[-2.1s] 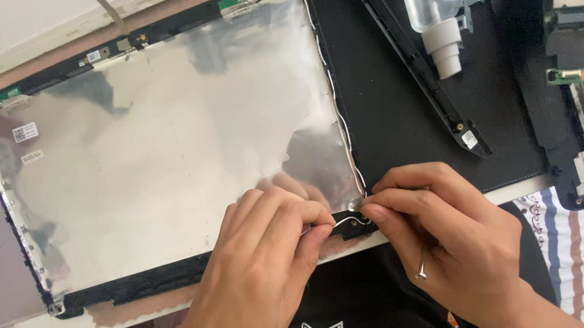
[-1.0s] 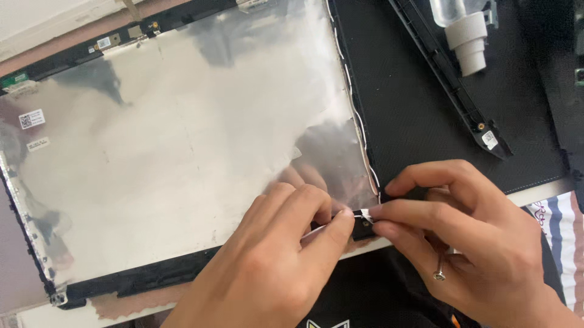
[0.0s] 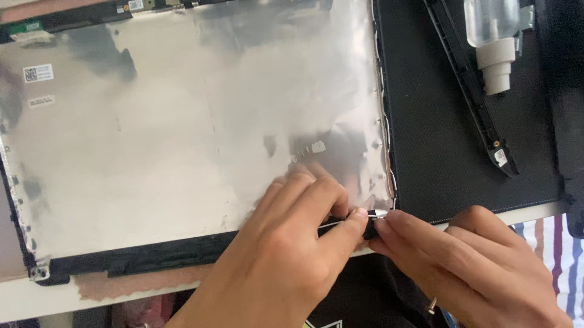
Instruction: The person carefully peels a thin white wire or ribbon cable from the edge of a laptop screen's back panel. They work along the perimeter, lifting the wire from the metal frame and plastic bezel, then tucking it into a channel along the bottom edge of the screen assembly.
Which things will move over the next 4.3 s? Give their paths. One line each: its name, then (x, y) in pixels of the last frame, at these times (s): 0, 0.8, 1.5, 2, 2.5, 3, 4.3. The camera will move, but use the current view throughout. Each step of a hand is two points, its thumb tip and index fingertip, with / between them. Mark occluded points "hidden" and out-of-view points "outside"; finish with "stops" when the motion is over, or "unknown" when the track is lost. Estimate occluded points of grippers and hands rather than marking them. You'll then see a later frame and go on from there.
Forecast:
thin white antenna wire: (372, 215) (358, 220) (366, 223) (358, 229) (354, 222) (352, 217) (320, 223)
left hand: (360, 222)/(350, 220) (351, 231)/(343, 228) (349, 229)/(346, 245) (345, 235)/(341, 235) (337, 213)/(333, 220) (334, 212)/(332, 219) (285, 281)/(275, 283)
right hand: (401, 248)/(384, 230) (389, 238)/(373, 214) (405, 227)/(379, 219) (394, 242)/(385, 211) (396, 241)/(384, 210) (404, 241)/(387, 218) (408, 246)/(363, 217)

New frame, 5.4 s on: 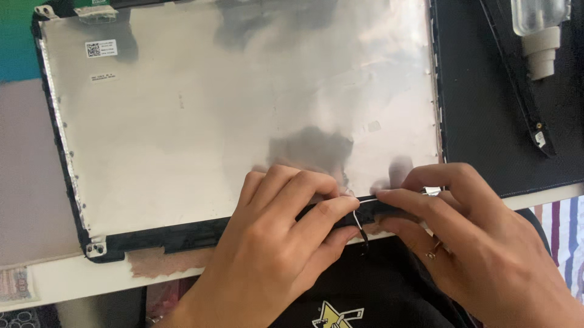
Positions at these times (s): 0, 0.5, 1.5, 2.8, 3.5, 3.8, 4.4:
thin white antenna wire: (357, 208) (367, 216) (372, 211) (368, 203) (357, 203) stops
small silver screwdriver: (434, 249) (437, 246) (443, 286) (449, 280) (412, 306) (395, 282) (407, 278)
left hand: (355, 229)/(352, 203) (369, 226)/(357, 211) (351, 201)/(350, 209) (358, 201)/(352, 201) (320, 263)/(321, 257) (325, 279)/(329, 256) (349, 230)/(349, 213)
right hand: (395, 227)/(383, 191) (391, 219)/(391, 209) (403, 225)/(392, 223) (430, 238)/(390, 207) (349, 254)/(373, 239) (355, 246)/(362, 246) (370, 245)/(378, 251)

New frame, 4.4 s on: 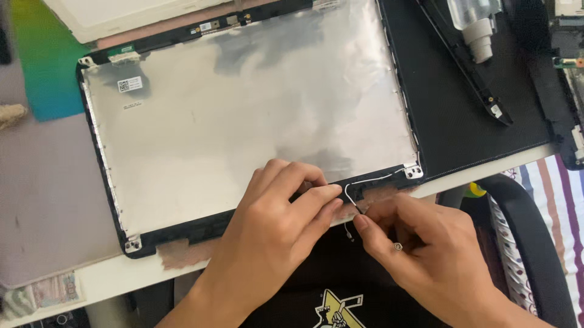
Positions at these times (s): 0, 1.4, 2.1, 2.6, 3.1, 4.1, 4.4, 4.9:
small silver screwdriver: (398, 246) (396, 230) (401, 228) (387, 243) (384, 247) (375, 241) (391, 242) (406, 237)
left hand: (337, 202)/(336, 190) (353, 203)/(350, 184) (326, 208)/(328, 195) (327, 207)/(333, 192) (332, 216)/(343, 188) (334, 204)/(337, 193) (334, 207)/(340, 192) (332, 211)/(343, 190)
right hand: (363, 222)/(371, 227) (365, 209)/(370, 195) (366, 213)/(369, 200) (370, 194)/(365, 195) (369, 211)/(358, 194) (381, 213)/(360, 197) (376, 205)/(366, 199) (385, 204)/(372, 203)

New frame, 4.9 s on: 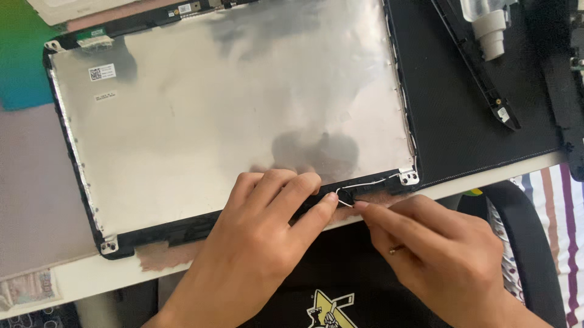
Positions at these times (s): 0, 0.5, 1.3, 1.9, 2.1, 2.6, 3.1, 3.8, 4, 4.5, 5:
thin white antenna wire: (339, 192) (342, 192) (343, 193) (341, 191) (339, 192) (341, 195) (337, 195) (378, 208) (383, 209) (388, 199) (371, 193)
small silver screwdriver: (395, 250) (398, 222) (378, 255) (384, 246) (396, 252) (417, 237) (402, 250) (511, 256) (517, 246) outside (446, 257)
left hand: (315, 220)/(330, 196) (323, 218)/(333, 194) (322, 215)/(333, 197) (323, 211)/(333, 201) (328, 210)/(341, 199) (323, 216)/(342, 200) (320, 220)/(334, 204) (335, 220)/(363, 210) (332, 219)/(367, 208) (338, 213)/(383, 200) (340, 214)/(374, 199)
right hand: (375, 212)/(361, 211) (367, 207)/(372, 204) (374, 229)/(357, 207) (374, 218)/(360, 206) (385, 222)/(371, 219) (388, 218)/(392, 213) (371, 237)/(375, 223) (454, 238)/(447, 230) (459, 227)/(468, 227) (518, 196)/(514, 204) (410, 259)/(407, 250)

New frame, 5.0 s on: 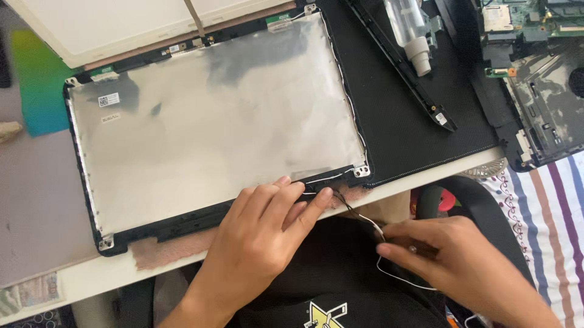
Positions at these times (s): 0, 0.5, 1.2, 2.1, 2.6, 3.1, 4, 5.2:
thin white antenna wire: (332, 190) (327, 189) (305, 192) stops
small silver screwdriver: (412, 248) (385, 229) (402, 222) (403, 233) (410, 232) (342, 219) (403, 240) (350, 205)
left hand: (302, 205)/(327, 189) (304, 207)/(323, 194) (335, 261)/(333, 234) (284, 214)/(293, 202) (286, 214)/(290, 204) (282, 209)/(280, 199) (297, 228)/(276, 231) (297, 253)/(271, 246)
right hand: (380, 252)/(379, 245) (356, 223)/(355, 220) (360, 217)/(355, 201) (360, 212)/(362, 204) (395, 225)/(371, 214) (333, 224)/(326, 208) (382, 229)/(368, 231) (340, 198)/(342, 187)

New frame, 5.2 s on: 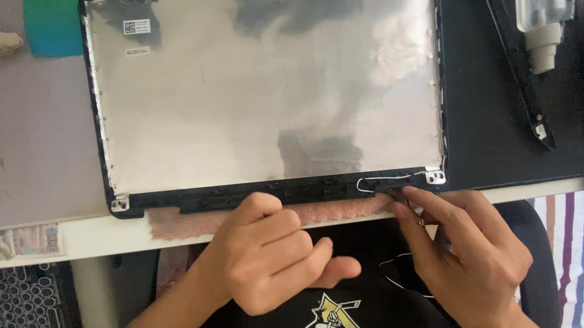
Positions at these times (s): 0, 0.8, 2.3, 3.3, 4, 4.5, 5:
small silver screwdriver: (414, 212) (410, 215) (385, 221) (367, 209) (368, 198) (368, 191) (358, 168)
left hand: (358, 265)/(322, 248) (353, 281)/(308, 267) (319, 215)/(301, 201) (312, 202)/(327, 184) (319, 198)/(329, 187) (320, 195)/(328, 187) (307, 195)/(324, 187)
right hand: (401, 201)/(409, 190) (398, 198)/(407, 192) (372, 226)/(356, 206) (358, 220)/(343, 206) (447, 185)/(424, 173) (371, 184)/(349, 177) (359, 184)/(358, 187)

